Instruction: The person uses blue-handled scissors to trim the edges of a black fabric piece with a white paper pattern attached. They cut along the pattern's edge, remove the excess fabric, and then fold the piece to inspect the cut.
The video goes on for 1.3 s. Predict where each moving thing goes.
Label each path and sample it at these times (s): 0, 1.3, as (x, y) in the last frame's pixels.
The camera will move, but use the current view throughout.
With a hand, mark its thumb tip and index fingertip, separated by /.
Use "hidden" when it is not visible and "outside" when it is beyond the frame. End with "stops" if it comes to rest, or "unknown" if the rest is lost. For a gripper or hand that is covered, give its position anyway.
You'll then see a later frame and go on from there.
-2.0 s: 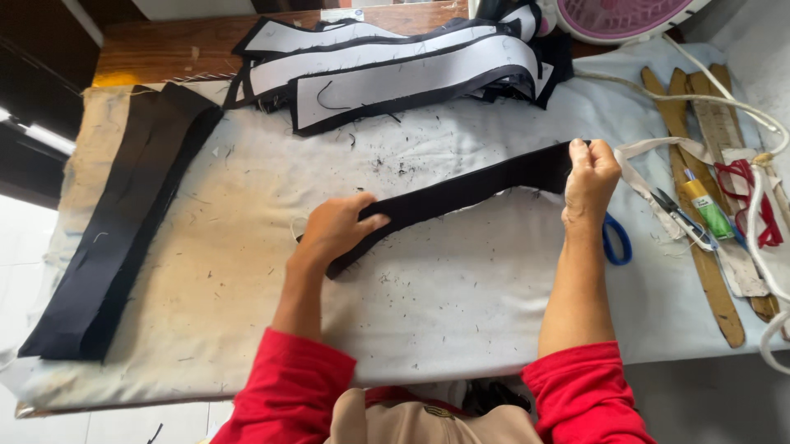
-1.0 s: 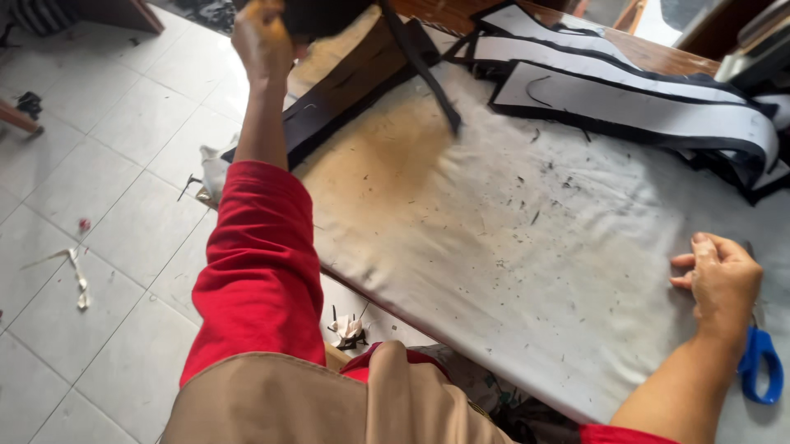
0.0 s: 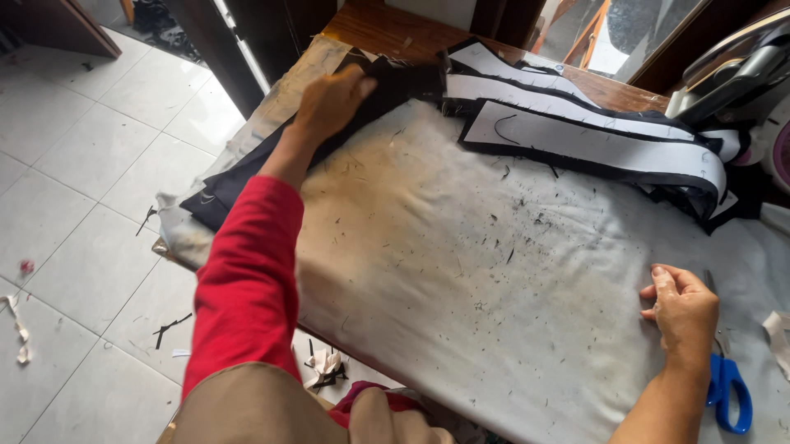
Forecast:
left hand: (375, 89)/(357, 94) (602, 267)/(609, 249)

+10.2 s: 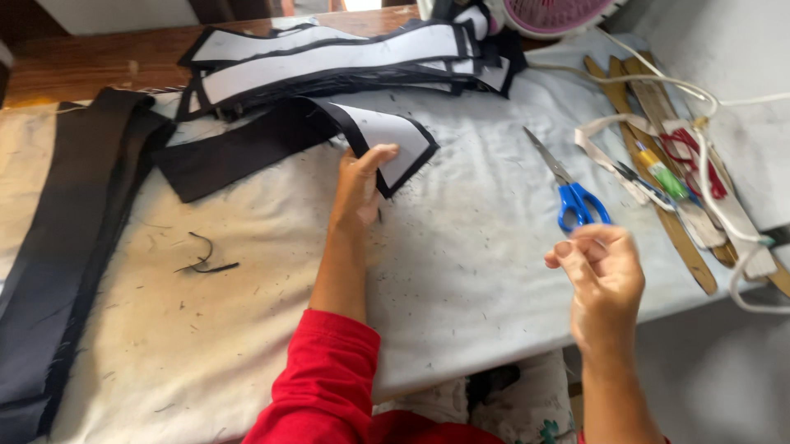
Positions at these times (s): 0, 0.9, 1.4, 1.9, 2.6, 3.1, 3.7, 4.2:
black fabric piece with white pattern: (302, 121) (296, 120) (304, 118) (336, 124) (339, 145) (421, 200) (398, 109) (319, 120)
blue-handled scissors: (567, 186) (566, 205) (452, 138) (483, 133) (503, 133) (601, 114) (613, 107) (477, 138)
left hand: (399, 158)/(390, 154) (351, 124)/(383, 124) (387, 129)/(394, 135) (386, 142)/(388, 139) (296, 130)/(293, 125) (404, 196)/(382, 141) (385, 139)/(386, 130) (329, 134)/(324, 127)
right hand: (576, 254)/(575, 265) (581, 229)/(575, 231) (433, 161)/(430, 166) (459, 182)/(463, 174) (484, 180)/(489, 166) (571, 173)/(577, 140) (577, 135)/(578, 128) (446, 169)/(444, 167)

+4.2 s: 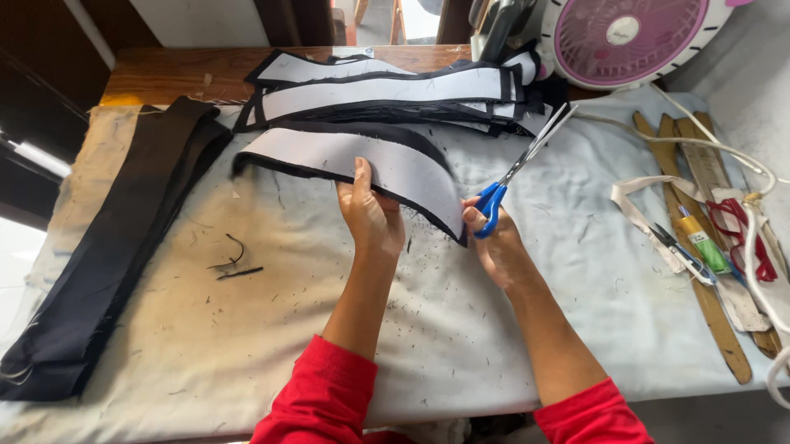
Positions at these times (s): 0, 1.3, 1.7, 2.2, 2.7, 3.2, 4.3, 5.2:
black fabric piece with white pattern: (352, 153) (334, 173) (334, 171) (332, 171) (346, 173) (340, 171) (361, 188) (366, 189)
blue-handled scissors: (501, 186) (425, 228) (425, 227) (423, 229) (430, 225) (427, 226) (444, 218) (449, 219)
left hand: (359, 167)/(355, 159) (369, 161)/(363, 155) (370, 156)/(372, 164) (367, 159)/(374, 166) (385, 168)/(391, 173) (381, 165)/(391, 167) (416, 178)/(429, 185) (423, 183)/(429, 189)
right hand: (466, 212)/(466, 209) (426, 258)/(423, 274) (426, 253)/(427, 276) (419, 255)/(427, 278) (423, 249)/(427, 272) (419, 256)/(428, 276) (434, 244)/(436, 265) (438, 238)/(437, 264)

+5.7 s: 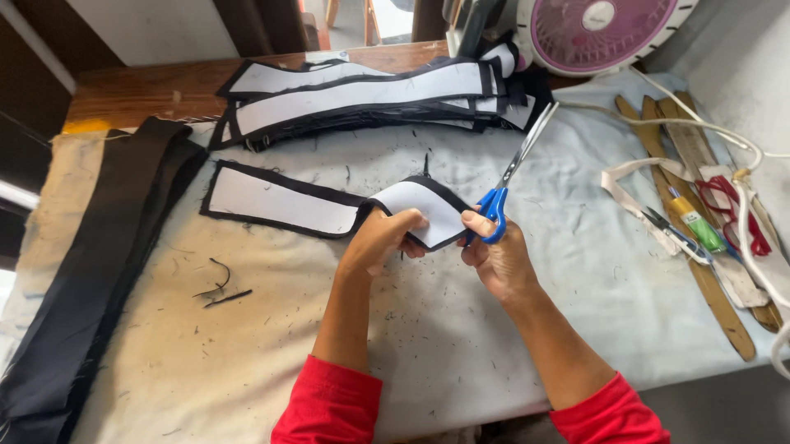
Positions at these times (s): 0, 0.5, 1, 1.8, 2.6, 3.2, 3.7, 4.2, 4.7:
black fabric piece with white pattern: (360, 212) (362, 185) (325, 183) (323, 181) (343, 182) (332, 185) (338, 171) (333, 168) (329, 165)
blue-handled scissors: (500, 191) (481, 194) (422, 239) (421, 238) (429, 230) (433, 233) (431, 230) (428, 230) (424, 237)
left hand: (431, 220)/(427, 228) (403, 183)/(407, 191) (349, 174)/(355, 174) (348, 172)/(355, 171) (377, 178)/(381, 180) (330, 171)/(300, 152) (386, 200)/(365, 140) (383, 200)/(355, 142) (364, 182)/(355, 153)
right hand: (466, 215)/(471, 221) (460, 222)/(458, 232) (426, 272)/(429, 288) (421, 267)/(434, 287) (428, 254)/(432, 278) (433, 267)/(447, 283) (433, 259)/(433, 276) (432, 259)/(436, 280) (425, 268)/(435, 285)

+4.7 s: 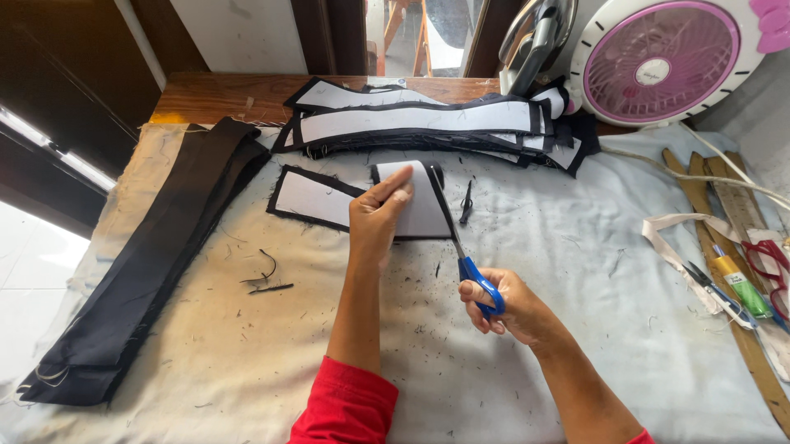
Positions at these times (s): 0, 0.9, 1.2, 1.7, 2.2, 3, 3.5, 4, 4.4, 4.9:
black fabric piece with white pattern: (385, 179) (383, 179) (382, 176) (399, 180) (397, 176) (395, 180) (405, 182) (406, 182) (415, 183) (414, 182)
left hand: (415, 198)/(410, 172) (420, 218)/(405, 162) (415, 207)/(402, 164) (437, 223)/(416, 163) (432, 219)/(411, 157) (411, 200)/(401, 166) (432, 214)/(414, 158) (428, 207)/(408, 160) (437, 220)/(418, 157) (438, 221)/(415, 160)

